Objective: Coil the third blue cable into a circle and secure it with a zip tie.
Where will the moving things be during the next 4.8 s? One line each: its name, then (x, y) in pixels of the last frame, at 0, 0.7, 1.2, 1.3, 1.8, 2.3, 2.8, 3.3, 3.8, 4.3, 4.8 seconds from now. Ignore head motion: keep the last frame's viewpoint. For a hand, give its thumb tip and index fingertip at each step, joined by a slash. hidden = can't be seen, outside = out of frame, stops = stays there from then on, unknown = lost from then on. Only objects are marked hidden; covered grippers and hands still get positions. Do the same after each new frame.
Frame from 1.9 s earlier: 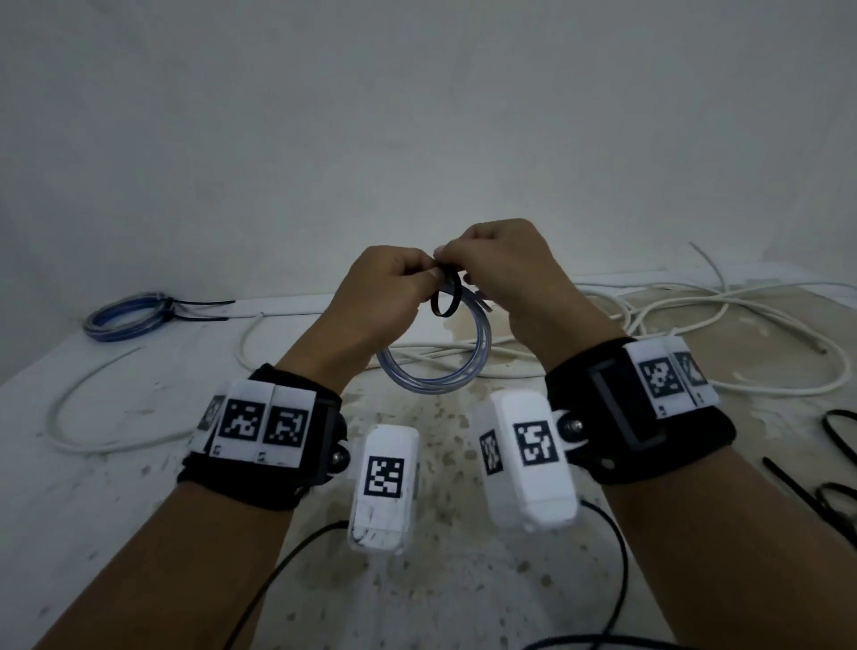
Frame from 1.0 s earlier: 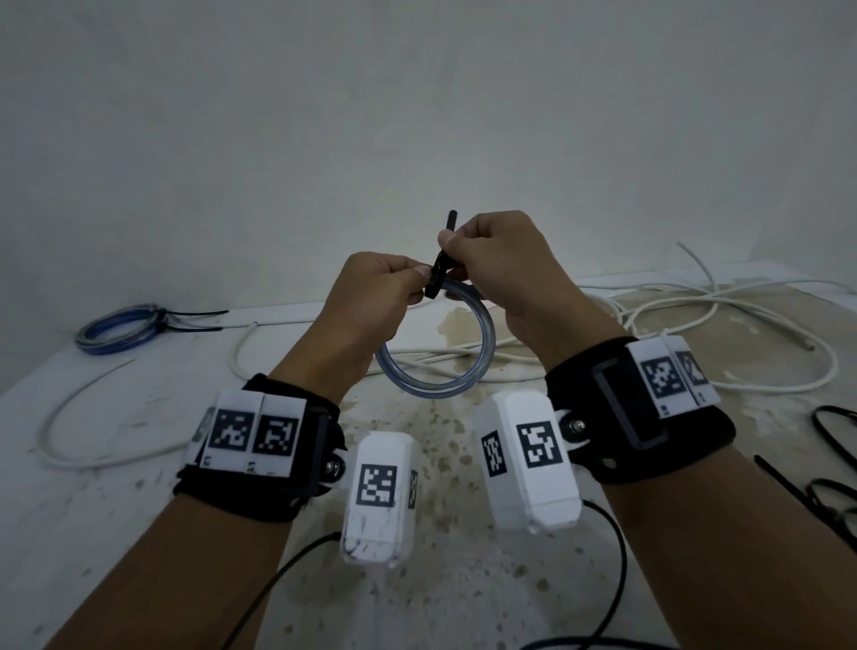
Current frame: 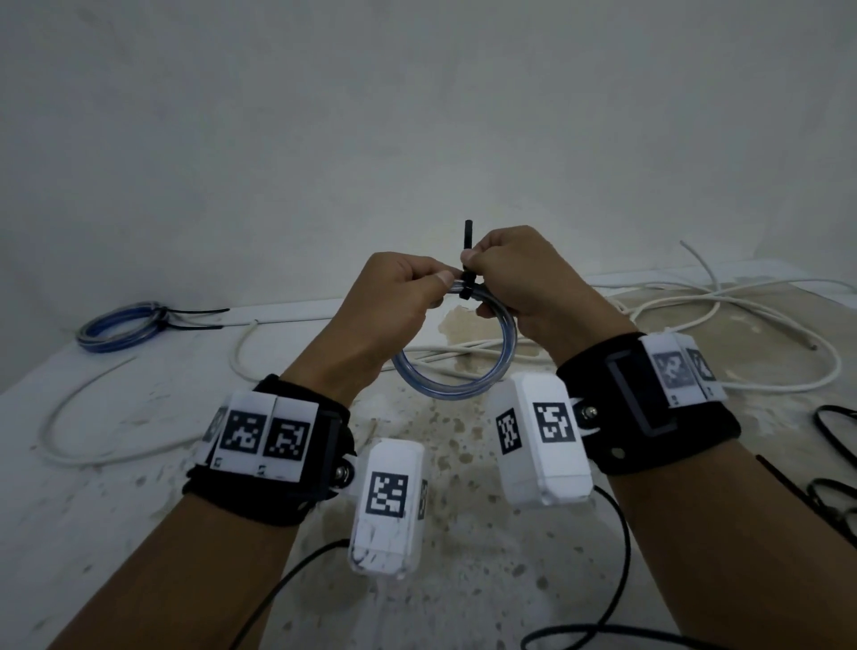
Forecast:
blue coiled cable: (455, 340) (463, 352) (448, 303) (447, 305) (445, 303) (464, 339) (457, 351) (451, 351) (453, 359) (454, 365) (421, 349)
black zip tie: (469, 272) (476, 280) (431, 244) (429, 248) (430, 244) (469, 265) (454, 258) (461, 246) (464, 255) (463, 261) (431, 290)
left hand: (441, 272)/(465, 277) (454, 283)/(479, 298) (403, 244)/(432, 242) (404, 246)/(432, 243) (405, 241)/(433, 239) (449, 270)/(472, 287) (437, 280)/(456, 294) (457, 276)/(479, 302) (463, 288)/(488, 303) (464, 294)/(486, 317) (417, 269)/(423, 291)
right hand: (465, 252)/(465, 267) (466, 256)/(466, 280) (457, 242)/(439, 266) (454, 241)/(437, 268) (450, 256)/(436, 265) (460, 243)/(453, 268) (448, 250)/(446, 278) (451, 251)/(446, 275) (453, 265)/(451, 287) (455, 274)/(454, 294) (410, 253)/(419, 301)

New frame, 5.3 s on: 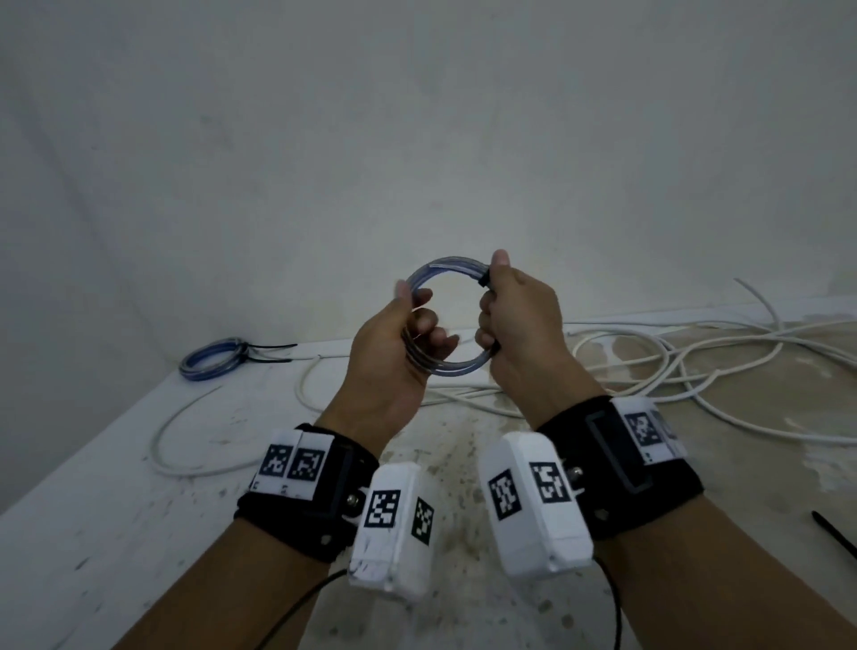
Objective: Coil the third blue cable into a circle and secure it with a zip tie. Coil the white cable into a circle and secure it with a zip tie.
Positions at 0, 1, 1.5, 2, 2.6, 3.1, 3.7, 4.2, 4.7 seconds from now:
blue coiled cable: (451, 316) (314, 332) (204, 330) (203, 344) stops
black zip tie: (486, 277) (363, 301) (244, 315) (252, 327) (261, 339) stops
white cable: hidden hidden hidden hidden hidden hidden (531, 394) (556, 399) (639, 362)
left hand: (403, 284)/(432, 299) (232, 328)/(272, 348) (205, 438)/(199, 449) (203, 434)/(193, 439) (202, 443)/(196, 452) (363, 396)/(358, 398) (485, 391)/(481, 388) (520, 386)/(497, 392) (524, 389)/(511, 389)
right hand: (497, 254)/(484, 283) (338, 303)/(330, 320) (220, 318)/(218, 335) (191, 350)/(213, 353) (264, 353)/(262, 356) (535, 351)/(559, 360) (567, 396)/(608, 400) (574, 391)/(624, 402) (638, 301)/(652, 299)

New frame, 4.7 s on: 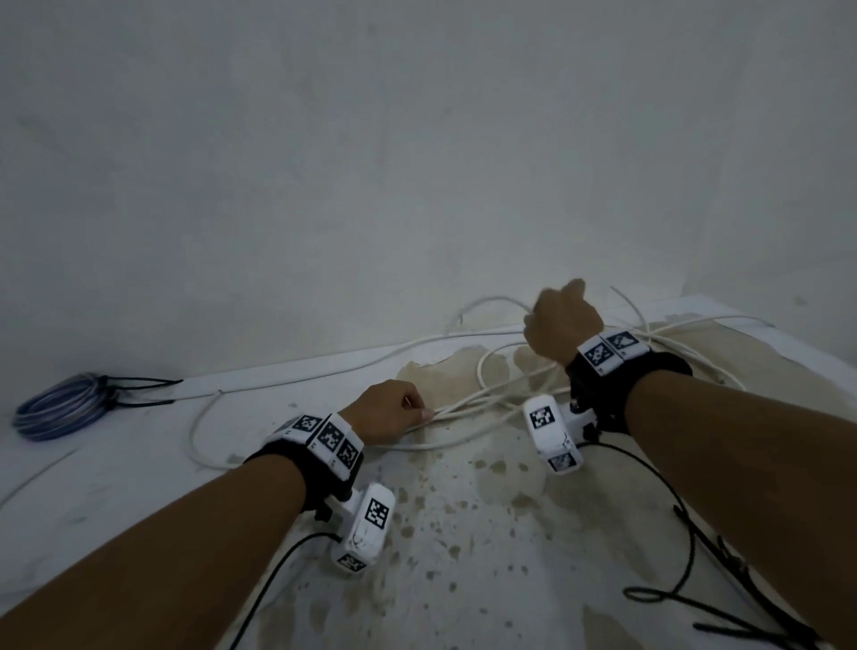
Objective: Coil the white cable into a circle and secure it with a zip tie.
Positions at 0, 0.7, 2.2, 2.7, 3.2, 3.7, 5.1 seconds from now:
white cable: (536, 375) (588, 346) (522, 440) (406, 353) (369, 440) (333, 357) (302, 373)
left hand: (432, 411)/(420, 412) (287, 392)/(254, 403) (323, 291)/(336, 277) (340, 358)/(355, 355) (290, 321)/(287, 352) (274, 306)/(305, 322) (294, 277)/(300, 322)
right hand: (532, 317)/(544, 313) (580, 230)/(585, 257) (520, 239)/(493, 260) (456, 272)/(431, 272) (435, 279)/(417, 303) (386, 270)/(362, 293) (316, 247)/(348, 272)

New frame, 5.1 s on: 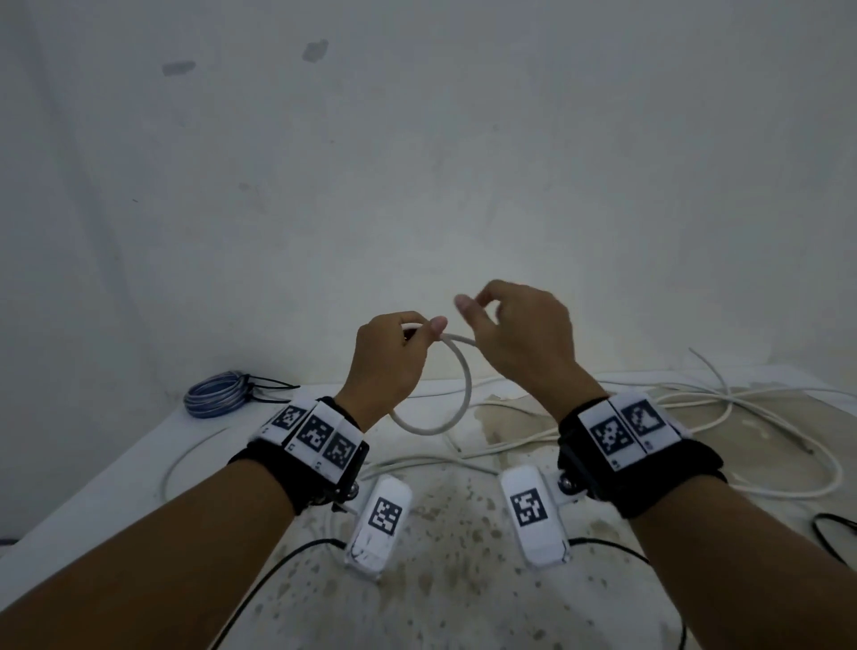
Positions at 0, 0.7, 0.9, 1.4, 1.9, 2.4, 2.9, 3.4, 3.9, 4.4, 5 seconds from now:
white cable: (434, 383) (438, 378) (435, 385) (429, 396) (479, 295) (496, 318) (457, 326) (435, 353) (437, 367) (440, 365) (451, 364)
left hand: (441, 311)/(441, 344) (439, 306)/(427, 338) (442, 313)/(432, 345) (448, 324)/(436, 348) (458, 348)/(497, 364) (443, 310)/(459, 319) (411, 305)/(422, 299) (412, 306)/(428, 311) (449, 304)/(448, 330) (444, 297)/(447, 323) (438, 288)/(456, 307)
right hand: (461, 291)/(475, 311) (445, 315)/(438, 350) (444, 330)/(443, 355) (442, 348)/(439, 366) (520, 269)/(510, 282) (539, 293)/(532, 307) (497, 305)/(492, 319) (467, 325)/(463, 341) (454, 329)/(454, 350) (475, 287)/(468, 314) (468, 316)/(451, 334)

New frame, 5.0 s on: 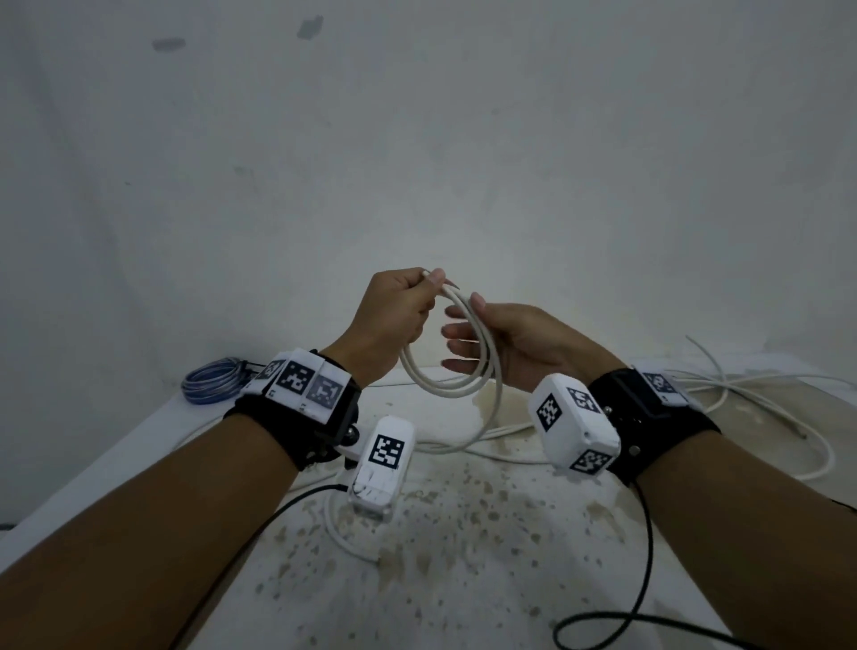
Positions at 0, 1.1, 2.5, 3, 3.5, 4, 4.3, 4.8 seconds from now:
white cable: (450, 348) (461, 305) (432, 341) (427, 357) (426, 366) (431, 372) (430, 376) (424, 388)
left hand: (436, 272)/(454, 291) (403, 312)/(426, 320) (408, 288)/(426, 294) (416, 298)/(430, 317) (424, 305)/(429, 307) (420, 305)/(417, 315) (429, 317)/(422, 330) (433, 332)/(425, 346)
right hand: (467, 300)/(450, 318) (514, 278)/(495, 300) (458, 314)/(457, 333) (450, 321)/(447, 342) (460, 316)/(447, 344) (455, 321)/(455, 350) (448, 327)/(451, 359) (442, 331)/(426, 359)

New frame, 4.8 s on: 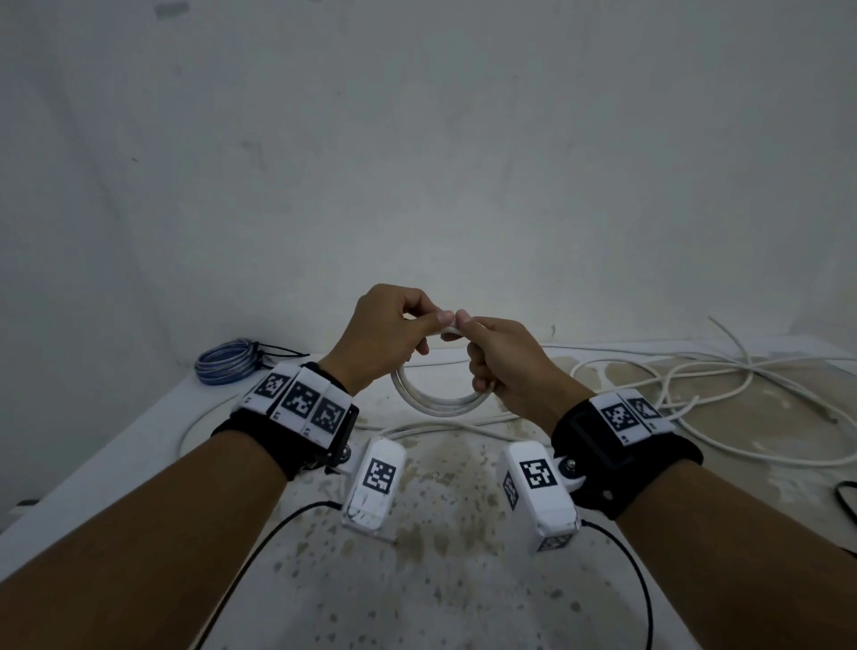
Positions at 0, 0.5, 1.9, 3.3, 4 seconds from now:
white cable: (442, 369) (457, 361) (646, 438) (458, 397) (459, 360)
black zip tie: (845, 496) (845, 496) outside (460, 352) (466, 318)
left hand: (452, 310)/(443, 325) (456, 296)/(451, 314) (656, 365)/(647, 388) (446, 335)/(448, 353) (439, 318)/(449, 329)
right hand: (460, 310)/(444, 338) (477, 303)/(461, 330) outside (456, 335)/(465, 348) (474, 335)/(459, 322)

